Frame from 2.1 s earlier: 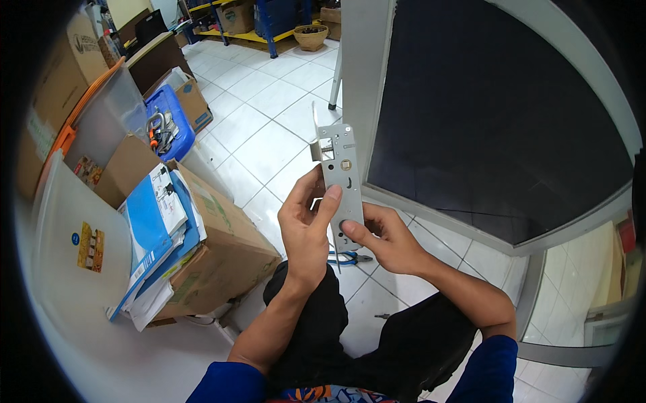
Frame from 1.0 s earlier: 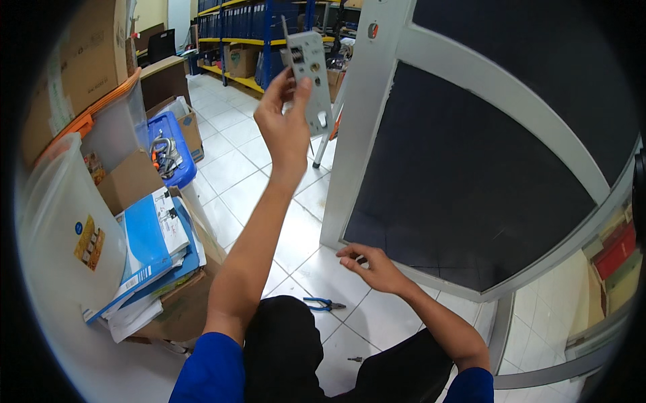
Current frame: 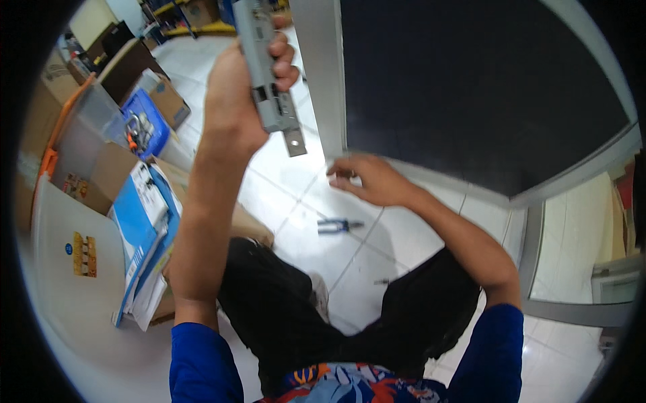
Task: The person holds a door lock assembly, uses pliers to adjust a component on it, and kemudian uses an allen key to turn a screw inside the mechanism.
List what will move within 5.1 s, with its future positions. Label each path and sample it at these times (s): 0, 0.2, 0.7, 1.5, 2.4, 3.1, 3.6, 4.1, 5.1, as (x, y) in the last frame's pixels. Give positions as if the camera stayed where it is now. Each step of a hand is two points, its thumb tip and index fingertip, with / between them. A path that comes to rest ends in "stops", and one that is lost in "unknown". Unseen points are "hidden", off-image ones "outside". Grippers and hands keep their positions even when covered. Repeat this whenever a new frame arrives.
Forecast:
silver mortise lock body: (263, 60) (256, 129) (270, 133) (286, 136) (289, 124) (294, 124) (296, 124) (294, 124) (304, 126)
blue-handled pliers: (341, 226) (341, 226) (341, 226) (341, 228) (341, 168) (370, 160) (376, 159) (367, 159) (369, 179)
left hand: (254, 30)/(280, 22) (256, 105)/(270, 96) (266, 97)/(282, 94) (273, 99)/(294, 97) (280, 95)/(298, 94) (291, 96)/(315, 105) (296, 101)/(315, 105) (295, 102)/(313, 104) (294, 95)/(319, 107)
right hand: (334, 183)/(335, 177) (335, 197)/(336, 190) (355, 218)/(354, 213) (356, 236)/(352, 224) (356, 157)/(353, 163) (372, 145)/(370, 157) (390, 140)/(360, 153) (394, 148)/(360, 158) (357, 199)/(368, 191)

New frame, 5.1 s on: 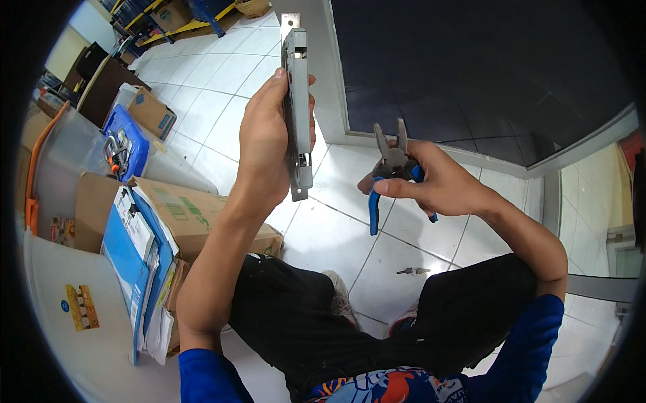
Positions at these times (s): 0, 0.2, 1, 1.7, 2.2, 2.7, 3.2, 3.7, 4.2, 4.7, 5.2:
silver mortise lock body: (299, 109) (310, 109) (329, 105) (325, 92) (340, 96) (346, 101) (356, 103) (356, 101) (355, 100) (362, 93) (367, 89)
blue-handled pliers: (396, 169) (404, 161) (402, 136) (405, 129) (406, 127) (404, 129) (405, 126) (400, 128) stops
left hand: (280, 72)/(314, 83) (289, 69)/(321, 83) (319, 70)/(330, 85) (321, 75)/(312, 44) (330, 81)/(333, 54) (338, 86)/(341, 58) (347, 91)/(352, 63) (345, 90)/(350, 59) (341, 90)/(349, 58) (339, 93)/(355, 60) (343, 96)/(357, 64)
right hand: (378, 192)/(388, 179) (381, 186)/(394, 176) (390, 153)/(385, 139) (401, 139)/(390, 128) (400, 144)/(385, 98) (396, 144)/(383, 100) (393, 144)/(392, 104) (391, 146)/(390, 124) (388, 146)/(388, 116) (388, 149)/(390, 121) (390, 150)/(390, 123)

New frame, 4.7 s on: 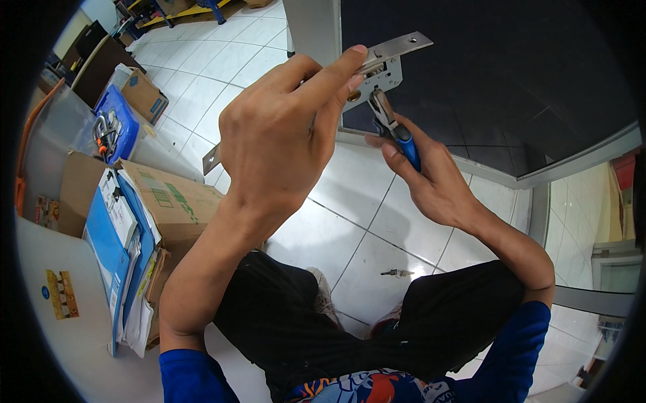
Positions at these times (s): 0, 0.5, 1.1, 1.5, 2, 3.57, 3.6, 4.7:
silver mortise lock body: (363, 86) (369, 83) (373, 84) (360, 97) (348, 96) (309, 97) (309, 90) (327, 97)
blue-handled pliers: (395, 128) (395, 130) (398, 130) (402, 131) (394, 124) (348, 266) (350, 262) (354, 260)
small lock cylinder with key: (396, 272) (396, 272) (396, 272) (396, 272) (396, 272) (396, 272) (396, 272) (379, 178)
left hand: (340, 84)/(359, 52) (343, 87)/(361, 56) (348, 87)/(366, 57) (349, 84)/(355, 59) (344, 84)/(338, 58) (311, 57)/(328, 53) (309, 57)/(325, 49) (318, 44)/(357, 66)
right hand: (383, 146)/(386, 119) (384, 148)/(386, 121) (388, 148)/(388, 136) (392, 143)/(395, 132) (390, 138)/(390, 129) (362, 267)/(358, 258) (367, 268)/(363, 259) (376, 185)/(378, 183)

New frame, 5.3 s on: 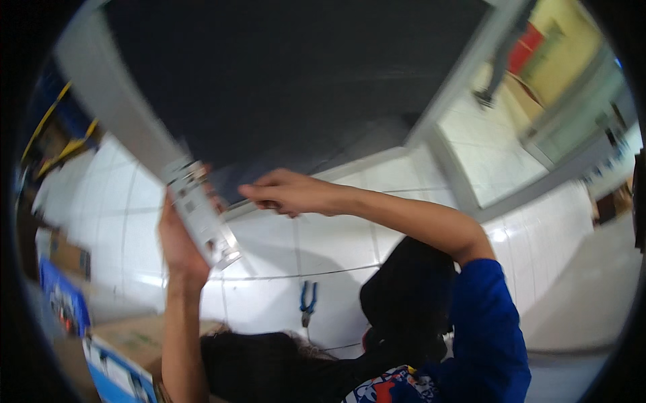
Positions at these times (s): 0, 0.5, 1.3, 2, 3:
silver mortise lock body: (201, 215) (213, 210) (197, 231) (197, 232) (200, 240)
small lock cylinder with key: (271, 205) (266, 228) (268, 239) (260, 250) (274, 256)
left hand: (167, 184)/(199, 169) (173, 180)/(211, 163) (148, 180)/(199, 191) (131, 192)/(197, 184) (128, 200)/(203, 216)
right hand: (240, 189)/(267, 214) (243, 251)/(254, 243) (243, 275)/(266, 257) (238, 275)/(261, 265) (254, 296)/(267, 276)

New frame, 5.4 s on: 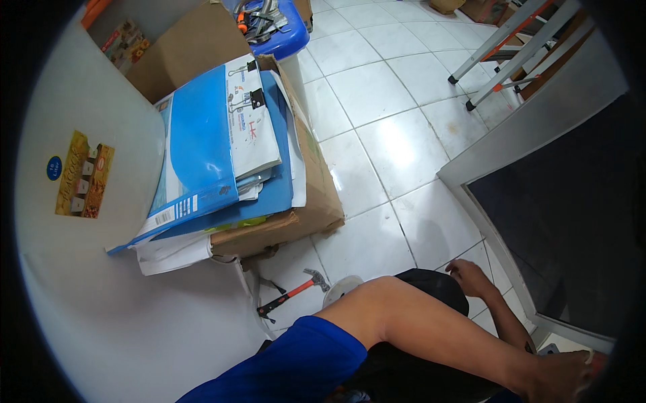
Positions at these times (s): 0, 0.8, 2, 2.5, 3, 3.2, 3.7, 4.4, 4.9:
silver mortise lock body: (565, 355) (576, 350) (568, 181) (532, 175) (517, 162) (515, 165) (509, 175) (500, 191) (515, 228)
allen key: hidden hidden hidden hidden (282, 30) (276, 27) (404, 69) (588, 258) (572, 310)
right hand: (452, 276)/(450, 270) (444, 282)/(440, 276) (488, 222)/(488, 211) (542, 47)/(531, 43) (318, 28)/(318, 28) (292, 34)/(298, 30) (304, 20)/(307, 15) (575, 252)/(573, 238) (557, 296)/(562, 291)

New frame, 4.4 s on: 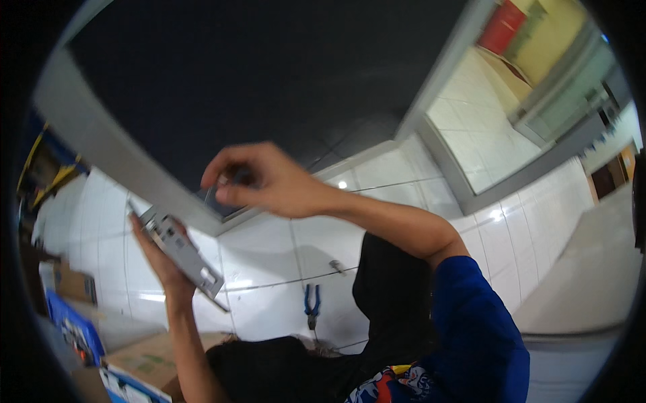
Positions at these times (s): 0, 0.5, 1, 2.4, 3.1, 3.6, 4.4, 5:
silver mortise lock body: (182, 252) (197, 264) (232, 269) (245, 267) (246, 265) (237, 266) stops
allen key: (210, 191) (290, 199) (300, 267) hidden (292, 261) (281, 279) (282, 282) (282, 285)
left hand: (132, 221)/(167, 222) (165, 242)/(141, 220) (146, 229)/(244, 252) (151, 233)/(260, 249) (160, 229)/(263, 246) (153, 233)/(247, 240) (143, 253)/(247, 242) (144, 271)/(248, 243)
right hand: (219, 195)/(209, 191) (272, 218)/(264, 213) (315, 261)/(287, 248) (343, 246)/(320, 248) (303, 238)/(289, 242) (302, 270)/(286, 271) (297, 278)/(298, 274) (310, 277)/(304, 275)

